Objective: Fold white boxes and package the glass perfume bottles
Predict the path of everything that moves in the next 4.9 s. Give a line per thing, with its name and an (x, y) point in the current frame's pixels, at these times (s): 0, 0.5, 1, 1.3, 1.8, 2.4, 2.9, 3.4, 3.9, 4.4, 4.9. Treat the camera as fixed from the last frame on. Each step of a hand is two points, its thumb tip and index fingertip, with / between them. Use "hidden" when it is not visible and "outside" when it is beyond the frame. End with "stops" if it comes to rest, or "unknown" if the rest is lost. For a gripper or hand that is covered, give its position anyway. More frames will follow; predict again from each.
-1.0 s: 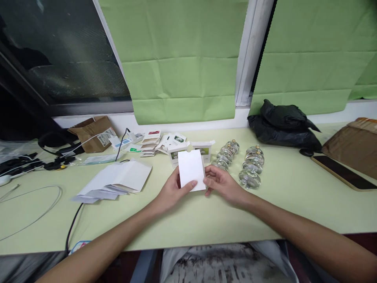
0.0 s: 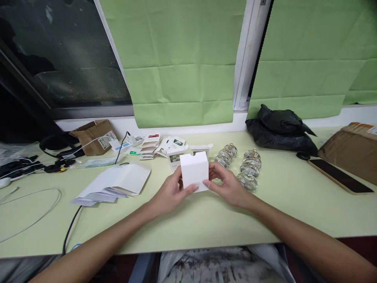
white cardboard insert: (194, 172) (224, 142) (239, 136) (236, 136) (210, 154) (204, 159) (203, 162) (200, 164) (199, 165) (200, 164) (201, 172)
white box with green picture: (201, 153) (200, 158) (200, 147) (202, 171) (200, 182) (199, 187) (200, 187) (200, 189) (200, 189) (201, 186) (202, 186)
left hand: (193, 182)/(193, 169) (198, 153)/(199, 147) (193, 143)/(194, 144) (184, 172)/(198, 171) (184, 181)/(198, 180) (191, 185)/(181, 180) (191, 186)/(186, 175) (190, 188)/(186, 175) (187, 173)/(186, 157) (189, 175)/(189, 165) (191, 180)/(192, 178)
right hand: (205, 180)/(203, 172) (227, 154)/(231, 147) (237, 149)/(243, 143) (236, 149)/(240, 143) (216, 164)/(217, 152) (211, 171)/(210, 159) (211, 173)/(209, 163) (211, 176)/(208, 168) (209, 177)/(205, 167) (215, 167)/(208, 156) (213, 169)/(210, 167)

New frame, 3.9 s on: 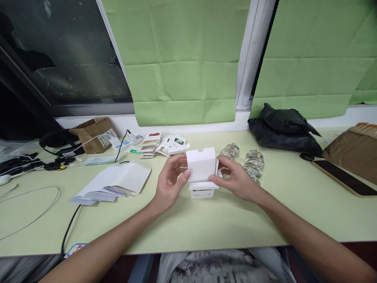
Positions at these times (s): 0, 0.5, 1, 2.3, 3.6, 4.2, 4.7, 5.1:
white cardboard insert: (201, 164) (202, 164) (203, 172) (203, 175) (200, 171) hidden hidden hidden
white box with green picture: (202, 189) (203, 186) (204, 186) (204, 185) (200, 181) (207, 143) (203, 156) (203, 156)
left hand: (189, 173)/(187, 156) (191, 175)/(190, 165) (192, 180)/(194, 177) (199, 194)/(193, 170) (185, 184)/(179, 163) (178, 163)/(160, 146) (178, 161)/(164, 147) (176, 160)/(168, 151)
right hand: (211, 177)/(207, 167) (218, 167)/(210, 155) (215, 169)/(212, 166) (215, 172)/(212, 169) (207, 177)/(205, 158) (213, 141)/(209, 133) (208, 152)/(204, 147) (208, 152)/(203, 146)

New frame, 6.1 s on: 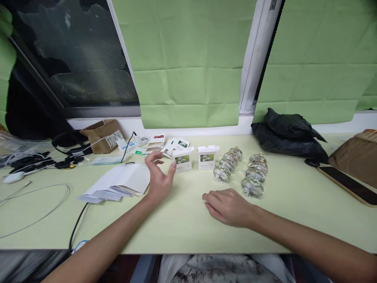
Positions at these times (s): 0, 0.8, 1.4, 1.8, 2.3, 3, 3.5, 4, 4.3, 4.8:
left hand: (175, 164)/(163, 155) (194, 180)/(194, 180) (193, 179)/(193, 179) (194, 179)/(194, 180) (194, 180)/(194, 180) stops
right hand: (209, 205)/(207, 204) (221, 189)/(216, 184) (226, 189)/(219, 187) (228, 189)/(219, 185) (229, 191)/(220, 187) (229, 161)/(225, 162) (228, 164)/(222, 165) (228, 165)/(222, 166) stops

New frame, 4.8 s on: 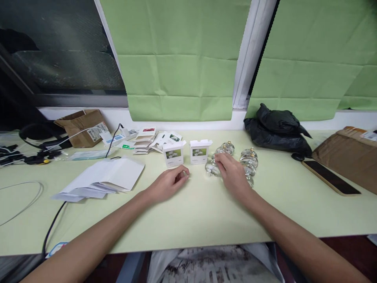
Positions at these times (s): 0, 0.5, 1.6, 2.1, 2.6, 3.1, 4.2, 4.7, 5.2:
right hand: (220, 162)/(215, 163) (223, 161)/(219, 165) (223, 161)/(219, 164) (223, 161)/(219, 165) (223, 160)/(220, 165) (222, 159)/(219, 165) (220, 159)/(217, 164) (217, 159)/(212, 156) (216, 162)/(213, 152)

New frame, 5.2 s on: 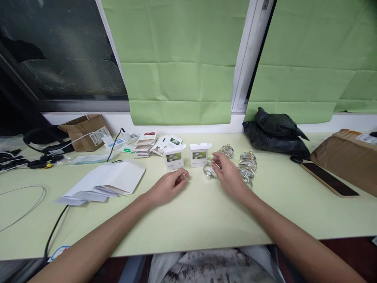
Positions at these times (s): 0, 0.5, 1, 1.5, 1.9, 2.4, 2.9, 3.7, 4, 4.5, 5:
round glass perfume bottle: (211, 170) (211, 169) (211, 169) (205, 164) (193, 177) (188, 177) (189, 177) (191, 180) (191, 181) (191, 182) (193, 178)
small silver bottle cap: hidden hidden hidden (208, 177) (208, 176) (208, 174) (208, 164) (201, 171) (201, 172) (200, 172) (199, 169)
left hand: (188, 180)/(189, 180) (187, 180)/(188, 179) (188, 180)/(188, 179) (191, 179)/(189, 169) (194, 183)/(191, 180) (188, 177)/(188, 171) (189, 178)/(190, 172) (192, 182)/(193, 175) (193, 182)/(195, 177) (194, 182)/(196, 178) (191, 178)/(192, 171)
right hand: (215, 165)/(212, 156) (216, 165)/(214, 151) (215, 169)/(212, 156) (210, 168)/(209, 154) (199, 179)/(197, 166) (206, 177)/(203, 170) (210, 165)/(212, 161) (204, 173)/(204, 172) (204, 173)/(204, 173) (202, 174)/(203, 173) (197, 180)/(197, 174)

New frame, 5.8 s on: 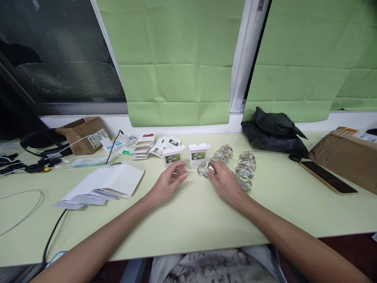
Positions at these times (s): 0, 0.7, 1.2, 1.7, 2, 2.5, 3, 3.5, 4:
round glass perfume bottle: (206, 170) (186, 180) (171, 178) stops
round glass perfume bottle: (244, 183) (244, 183) (244, 183) (244, 183) (244, 183) (242, 182) (204, 178) (204, 183) (204, 182)
small silver bottle cap: (207, 164) (187, 173) (169, 169) stops
small silver bottle cap: hidden hidden hidden (237, 190) (237, 190) (237, 190) (237, 190) (237, 190) (219, 169)
left hand: (186, 174)/(186, 166) (189, 183)/(186, 180) (172, 180)/(168, 177) (181, 202)/(183, 194) (212, 188)/(218, 181) (237, 182)/(242, 173) (198, 181)/(198, 176) (198, 186)/(198, 180) (199, 187)/(199, 179)
right hand: (210, 171)/(207, 168) (196, 181)/(193, 170) (228, 173)/(222, 168) (253, 199)/(249, 192) (249, 202)/(241, 191) (248, 201)/(241, 196) (245, 198)/(242, 190) (244, 195)/(242, 194) (223, 175)/(218, 173)

